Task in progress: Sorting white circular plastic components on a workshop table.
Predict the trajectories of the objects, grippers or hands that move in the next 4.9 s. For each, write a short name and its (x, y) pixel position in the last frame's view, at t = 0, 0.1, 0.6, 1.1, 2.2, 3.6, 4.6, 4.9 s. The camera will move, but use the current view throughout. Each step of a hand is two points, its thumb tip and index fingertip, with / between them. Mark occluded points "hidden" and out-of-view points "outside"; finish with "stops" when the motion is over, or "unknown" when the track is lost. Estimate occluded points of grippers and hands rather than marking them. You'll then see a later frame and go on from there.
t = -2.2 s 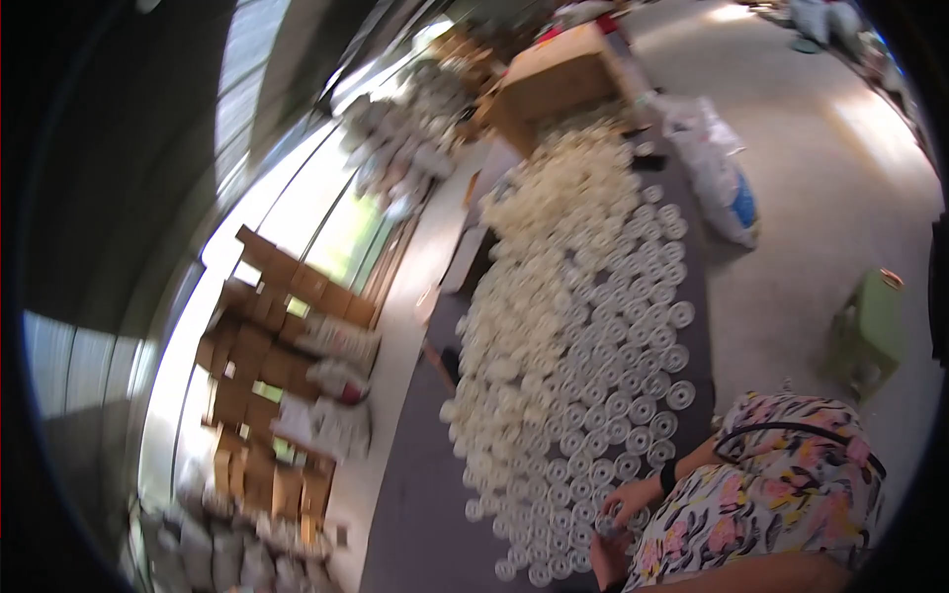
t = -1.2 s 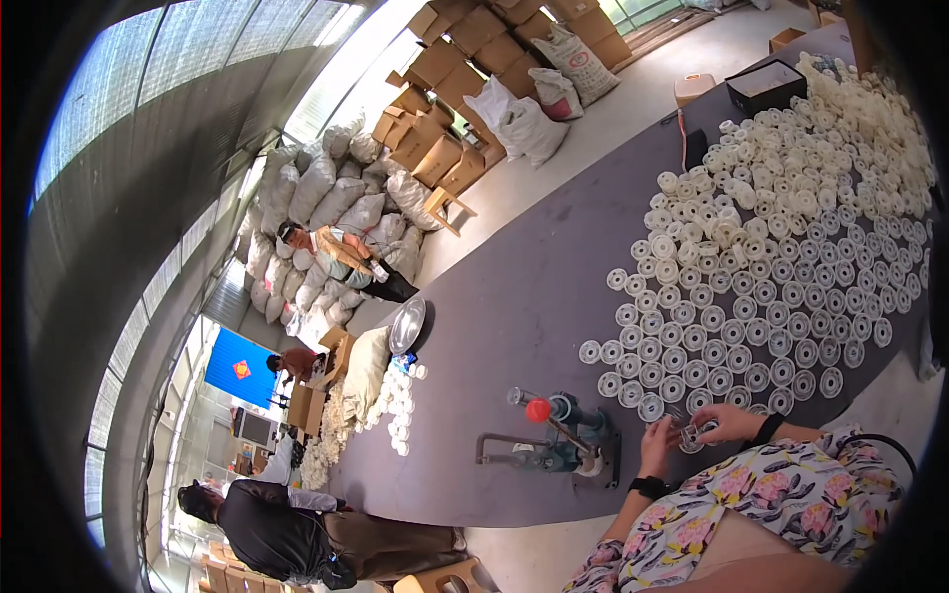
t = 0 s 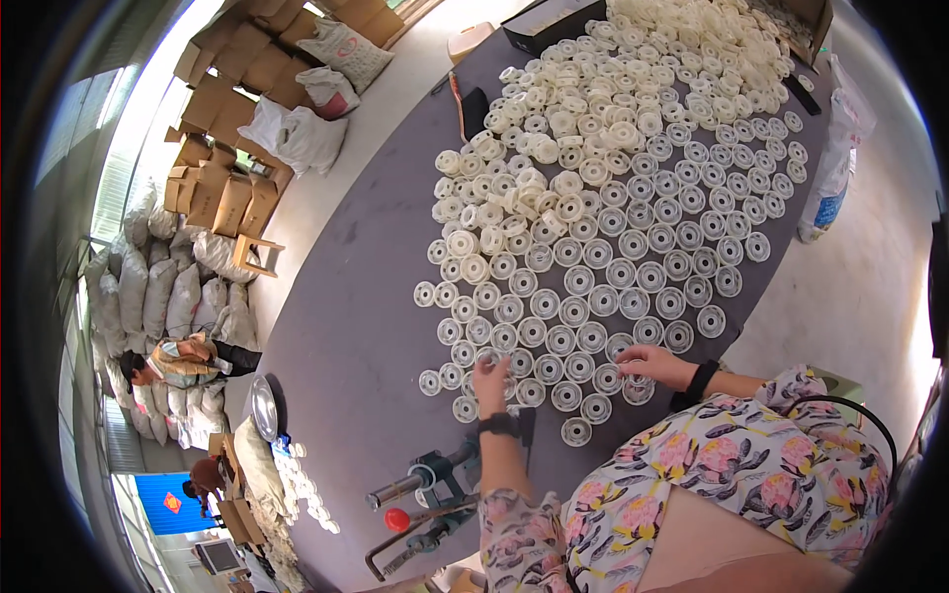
small bunch of metal coil springs: (635, 380) (649, 367) (670, 354) (670, 355) (633, 386) (734, 324) (674, 329) (675, 336)
left hand: (505, 357)/(492, 355) (486, 336)/(471, 336) (464, 314)/(445, 315) (483, 297)/(468, 291) (638, 387)/(634, 360) (733, 316)/(723, 320) (668, 325)/(670, 329) (657, 327)/(676, 331)
right hand: (625, 369)/(618, 365) (640, 360)/(632, 356) (661, 344)/(656, 343) (661, 343)/(656, 342) (641, 356)/(629, 370) (725, 303)/(723, 307) (660, 302)/(660, 302) (654, 310)/(655, 313)

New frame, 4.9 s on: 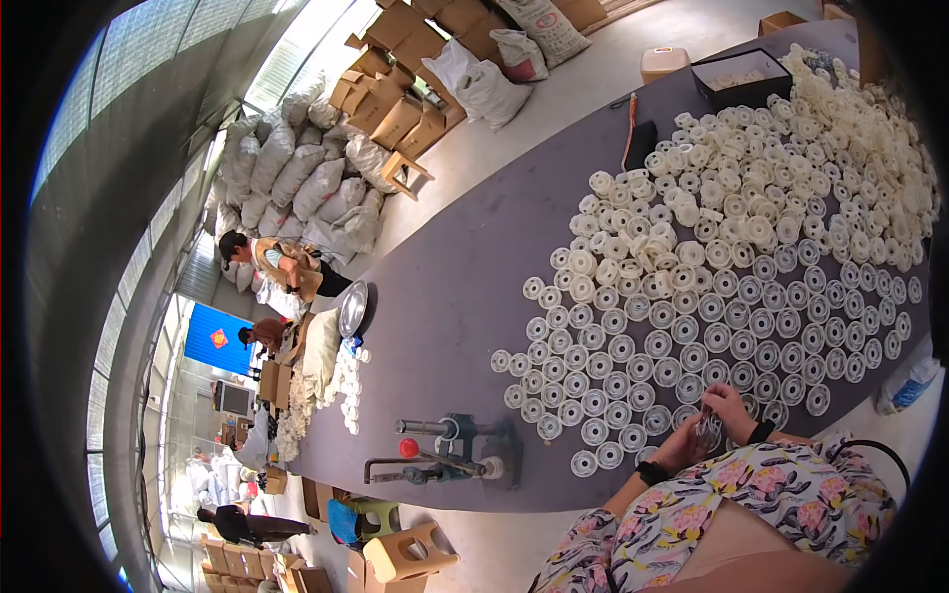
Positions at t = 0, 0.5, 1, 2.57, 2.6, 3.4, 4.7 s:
left hand: (700, 413)/(711, 425) (692, 415)/(701, 429) (677, 408)/(691, 428) (695, 405)/(692, 404) (696, 406)/(692, 403) (687, 423)/(690, 413) (680, 425)/(691, 427)
right hand: (706, 397)/(706, 400) (698, 393)/(697, 400) (686, 403)/(684, 407) (709, 398)/(703, 390) (709, 398)/(703, 390) (707, 412)/(700, 416) (706, 434)/(703, 412)

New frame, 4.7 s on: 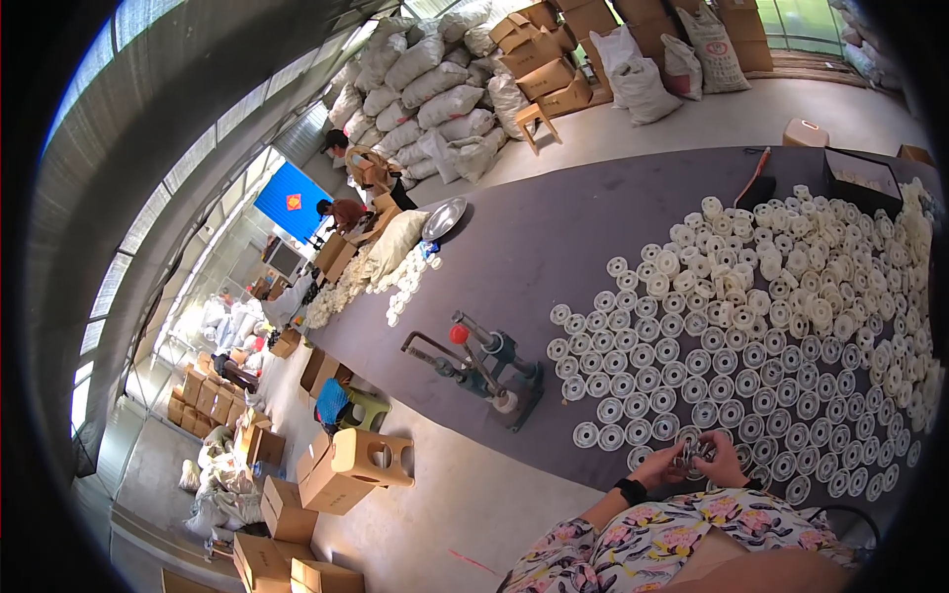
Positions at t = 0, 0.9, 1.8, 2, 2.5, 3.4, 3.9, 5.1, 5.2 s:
small bunch of metal coil springs: (691, 452) (697, 447) (744, 462) (734, 459) (730, 464) (712, 408) (721, 442) hidden hidden
left hand: (681, 443)/(687, 451) (683, 447)/(686, 446) (670, 302)/(668, 300) (669, 313)/(666, 306) (617, 279)/(614, 277) (706, 417)/(714, 412) (622, 273)/(622, 271) (668, 305)/(669, 303) (670, 309)/(671, 307)
right hand: (698, 461)/(705, 440) (704, 443)/(705, 441) (751, 451)/(749, 456) (742, 448)/(740, 454) (737, 453)/(735, 460) (722, 406)/(724, 403) (730, 434)/(726, 434) (765, 443)/(755, 444) (768, 444)/(759, 444)

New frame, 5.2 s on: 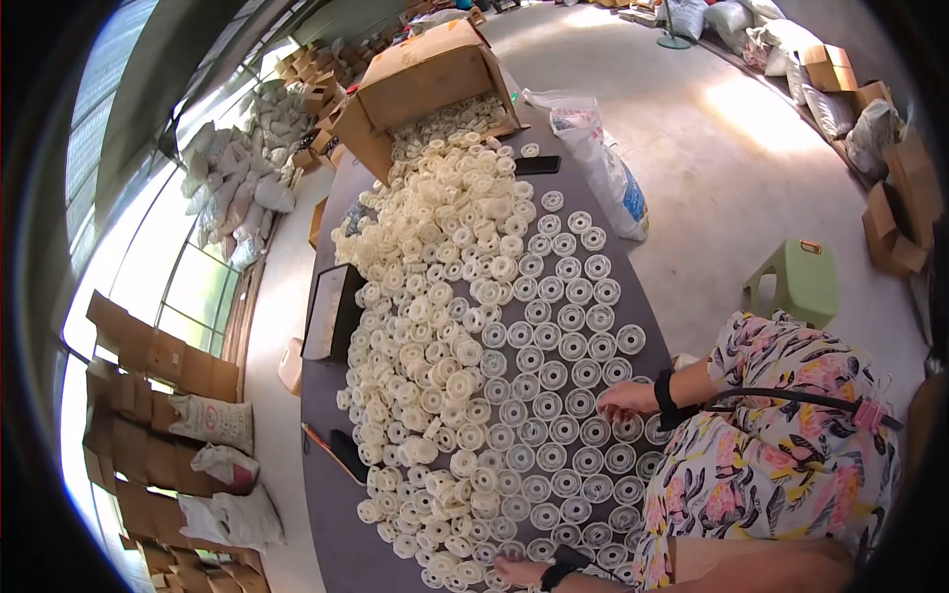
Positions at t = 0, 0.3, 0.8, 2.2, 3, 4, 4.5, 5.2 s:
left hand: (490, 553)/(487, 551) (539, 529)/(536, 528) (612, 447)/(613, 450) (592, 335)/(590, 347) (676, 261)/(681, 274) (667, 249)/(673, 262) (675, 254)/(680, 267) (690, 278)/(692, 289)
right hand: (601, 407)/(603, 415) (615, 363)/(616, 372) (619, 298)/(623, 309) (569, 135)/(571, 141) (583, 163)/(582, 158) (577, 162)/(578, 155) (574, 160)/(572, 153) unknown

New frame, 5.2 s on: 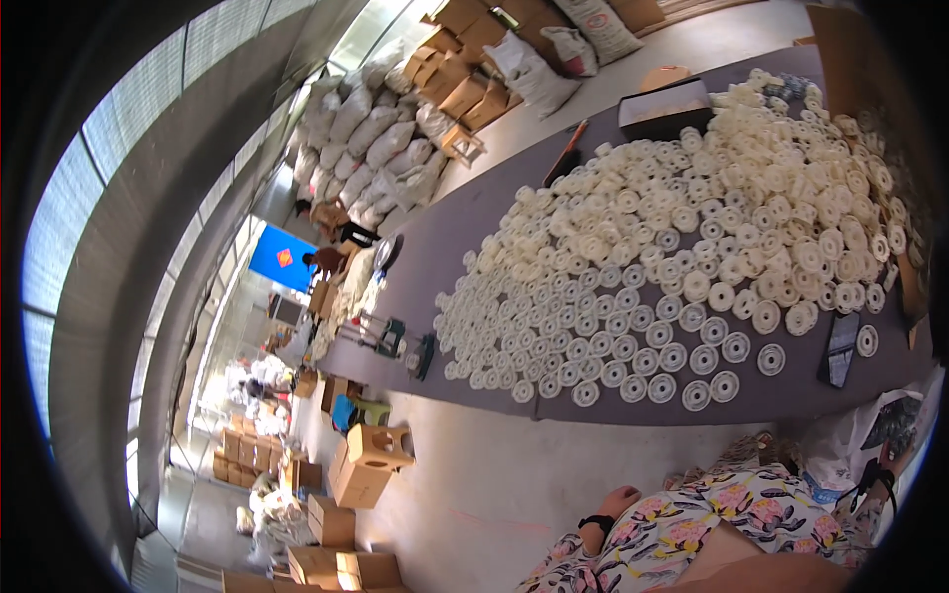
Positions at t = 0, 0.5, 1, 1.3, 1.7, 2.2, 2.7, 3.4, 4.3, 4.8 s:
large tangled bunch of metal coil springs: hidden (846, 356) (573, 491) (557, 467) (550, 432) (530, 421) (490, 408) (477, 431) (489, 449) (486, 446)
left hand: (638, 493)/(636, 492) (600, 500)/(602, 501) (572, 506)/(559, 480) (556, 486)/(540, 470) (540, 457)/(532, 447) (517, 443)/(513, 430) (477, 435)/(474, 422) (463, 435)/(461, 421) (474, 436)/(484, 446) (464, 434)/(477, 435)

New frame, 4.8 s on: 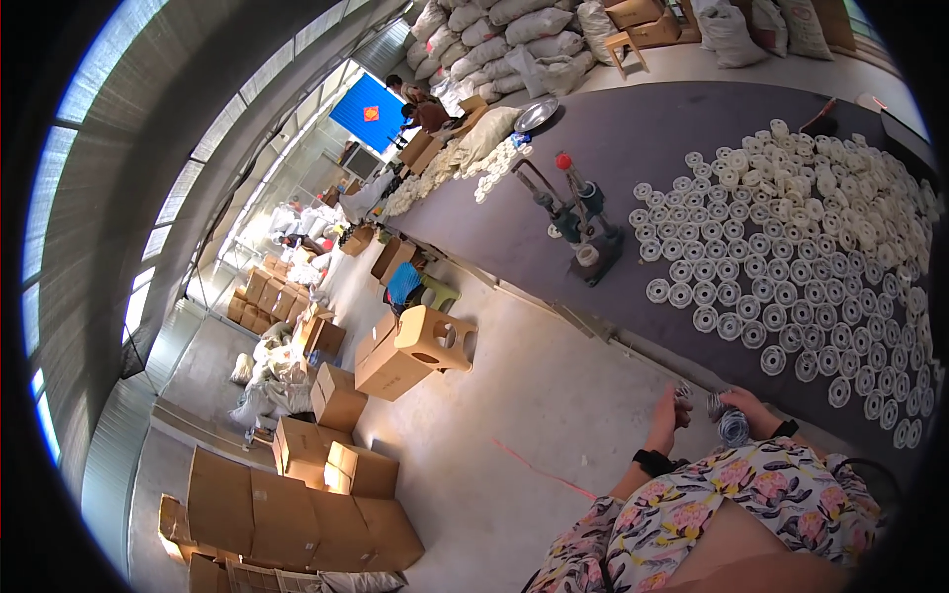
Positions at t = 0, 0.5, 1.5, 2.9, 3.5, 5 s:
left hand: (679, 390)/(686, 395) (682, 393)/(690, 390) (709, 415)/(700, 408) (715, 415)/(710, 398) (699, 404)/(697, 392) (706, 419)/(702, 401)
right hand: (722, 399)/(713, 404) (734, 383)/(723, 396) (720, 398)/(714, 415) (727, 395)/(719, 405) (718, 400)/(713, 408) (719, 397)/(710, 411)

